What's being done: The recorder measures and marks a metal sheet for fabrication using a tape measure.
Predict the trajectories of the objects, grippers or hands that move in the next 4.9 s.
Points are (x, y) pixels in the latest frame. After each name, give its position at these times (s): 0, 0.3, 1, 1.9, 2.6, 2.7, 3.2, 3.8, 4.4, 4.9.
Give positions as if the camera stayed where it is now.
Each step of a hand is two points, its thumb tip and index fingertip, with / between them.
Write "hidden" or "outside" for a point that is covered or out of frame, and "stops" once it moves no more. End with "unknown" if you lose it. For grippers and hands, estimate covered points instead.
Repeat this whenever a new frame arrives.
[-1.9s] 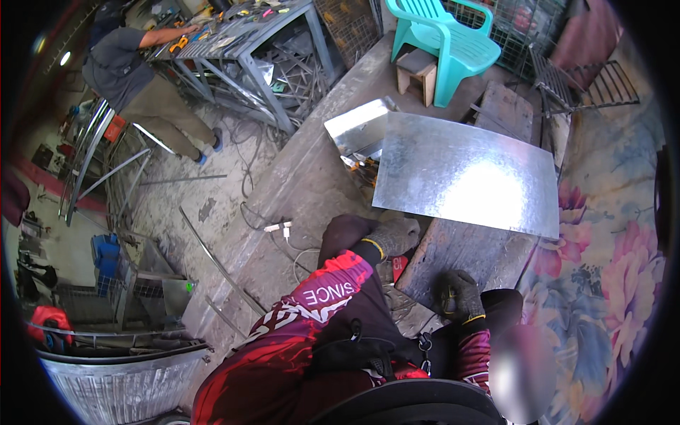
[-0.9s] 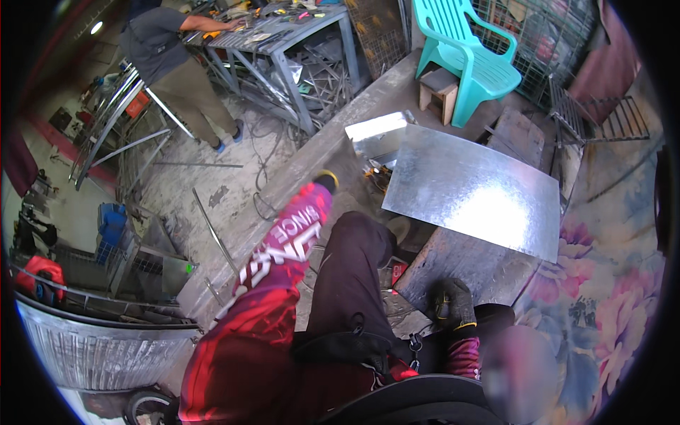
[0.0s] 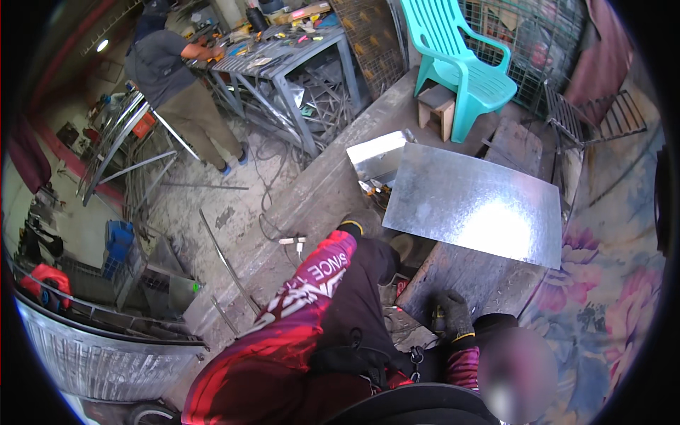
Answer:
black and yellow tape measure: (439, 317) (440, 313) (447, 309) (451, 303) (448, 302) (448, 302) hidden hidden (447, 308) (447, 308)
right hand: (437, 299)/(437, 299) (441, 294)/(439, 293) (457, 288)/(455, 288) (467, 284)/(458, 289) (465, 283)/(453, 287) (464, 283)/(452, 287) (460, 284)/(448, 289) (460, 285)/(450, 288) (456, 289)/(451, 292) (456, 291)/(453, 292)

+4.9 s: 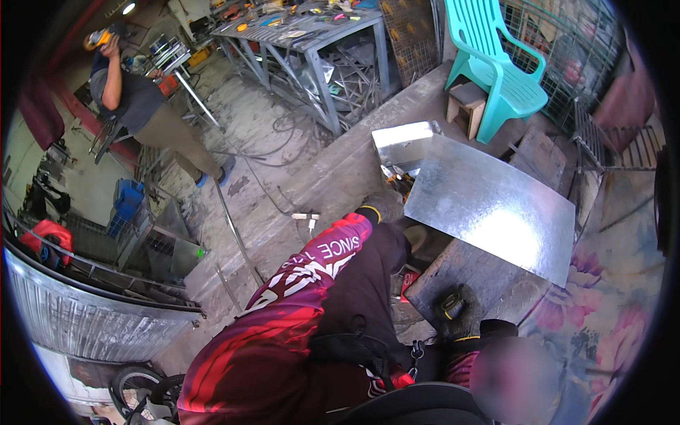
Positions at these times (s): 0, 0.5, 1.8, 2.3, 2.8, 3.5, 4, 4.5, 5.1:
large galvanized metal sheet: (493, 205) (493, 205) (482, 213) (483, 213) (486, 214) (485, 215) (485, 214) (488, 215) (495, 220)
left hand: (402, 209)/(396, 209) (400, 211)/(396, 208) (431, 219)/(428, 214) (433, 245)/(434, 236) (431, 249)/(431, 242) (431, 250)/(428, 246) (431, 250)/(427, 246) (429, 242)/(430, 239) (422, 197)/(413, 194)

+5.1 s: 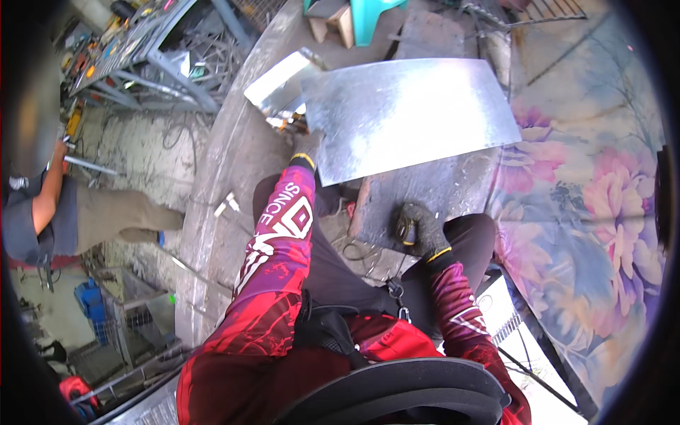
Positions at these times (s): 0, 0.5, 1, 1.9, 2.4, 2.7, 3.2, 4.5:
large galvanized metal sheet: (409, 115) (407, 128) (403, 119) (404, 124) (417, 146) (420, 149) (414, 146) (404, 122)
black and yellow tape measure: (407, 228) (444, 215) (490, 174) (491, 164) (475, 190) (470, 187) (473, 193) (426, 209)
bunch of orange-handled pliers and snips: (290, 122) (290, 122) (290, 122) (290, 122) (290, 122) (290, 122) (290, 122) (315, 135)
left hand: (320, 129)/(311, 130) (326, 163)/(325, 171) (302, 129)/(297, 135) (314, 142)/(314, 151) (339, 136)/(328, 137) (344, 151)/(329, 149) (326, 141)/(323, 142) (319, 141)/(314, 126)
right hand: (406, 208)/(401, 205) (454, 194)/(447, 193) (503, 162)/(495, 161) (501, 149)/(491, 149) (488, 173)/(479, 175) (477, 171)/(470, 170) (483, 175)/(478, 172) (421, 212)/(419, 201)

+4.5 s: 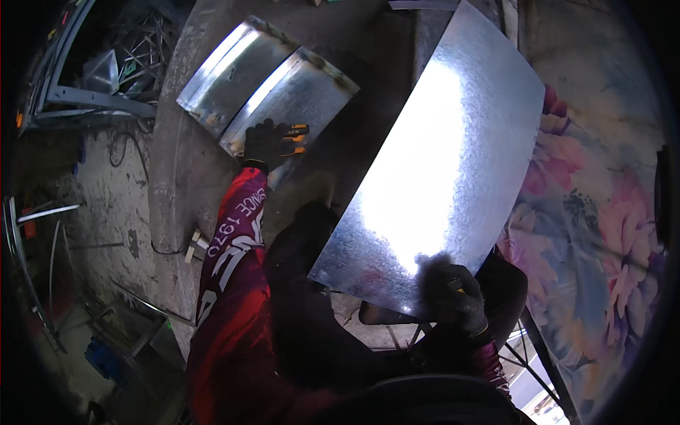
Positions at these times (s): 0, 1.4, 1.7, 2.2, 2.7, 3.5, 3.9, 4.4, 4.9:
large galvanized metal sheet: (436, 165) (463, 195) (458, 217) (454, 229) (458, 212) (458, 233) (470, 247) stops
black and yellow tape measure: (455, 287) (442, 293) (450, 305) (450, 310) (459, 309) (456, 306) (426, 320) (433, 331) (472, 372)
bunch of orange-handled pliers and snips: (285, 139) (472, 68) stops
small shiny welded metal tray: (291, 112) (291, 112) (291, 112) (291, 112) (292, 112) (290, 190) (299, 229) stops
left hand: (292, 150)/(282, 129) (364, 181)/(336, 170) (373, 211)/(352, 201) (278, 180)/(277, 166) (275, 173)/(274, 173) (239, 231)/(237, 214) (426, 314)/(438, 294) (370, 319)/(383, 294) (121, 261)/(109, 239)
right hand: (451, 296)/(445, 268) (438, 295)/(433, 281) (461, 295)/(455, 284) (465, 301)/(445, 296) (468, 302)/(455, 289) (451, 314)/(449, 290) (415, 334)/(429, 295) (426, 333)/(432, 296) (468, 382)/(463, 363)

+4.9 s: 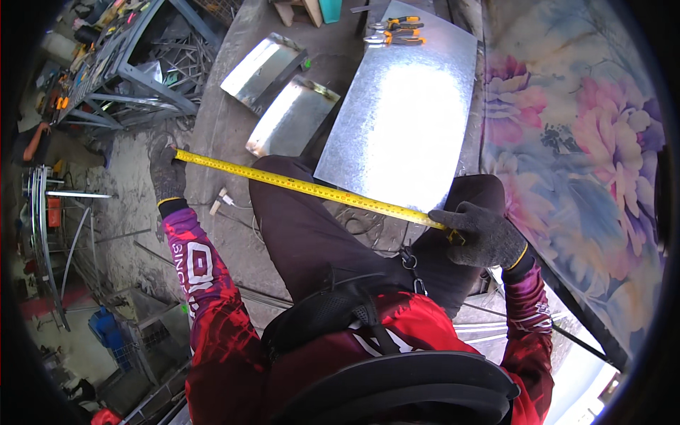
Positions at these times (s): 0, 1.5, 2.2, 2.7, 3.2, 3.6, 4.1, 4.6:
black and yellow tape measure: (455, 231) (458, 218) (502, 206) (509, 188) (476, 176) (474, 176) stops
left hand: (171, 146)/(167, 135) (334, 125)/(336, 121) (290, 106)/(272, 96) (313, 106)/(315, 102) (329, 115)/(330, 113) (331, 117)/(332, 112) stops
right hand: (457, 250)/(437, 213) (458, 239)/(450, 207) (500, 224)/(492, 198) (505, 202)/(501, 187) (474, 187)/(471, 175) stops

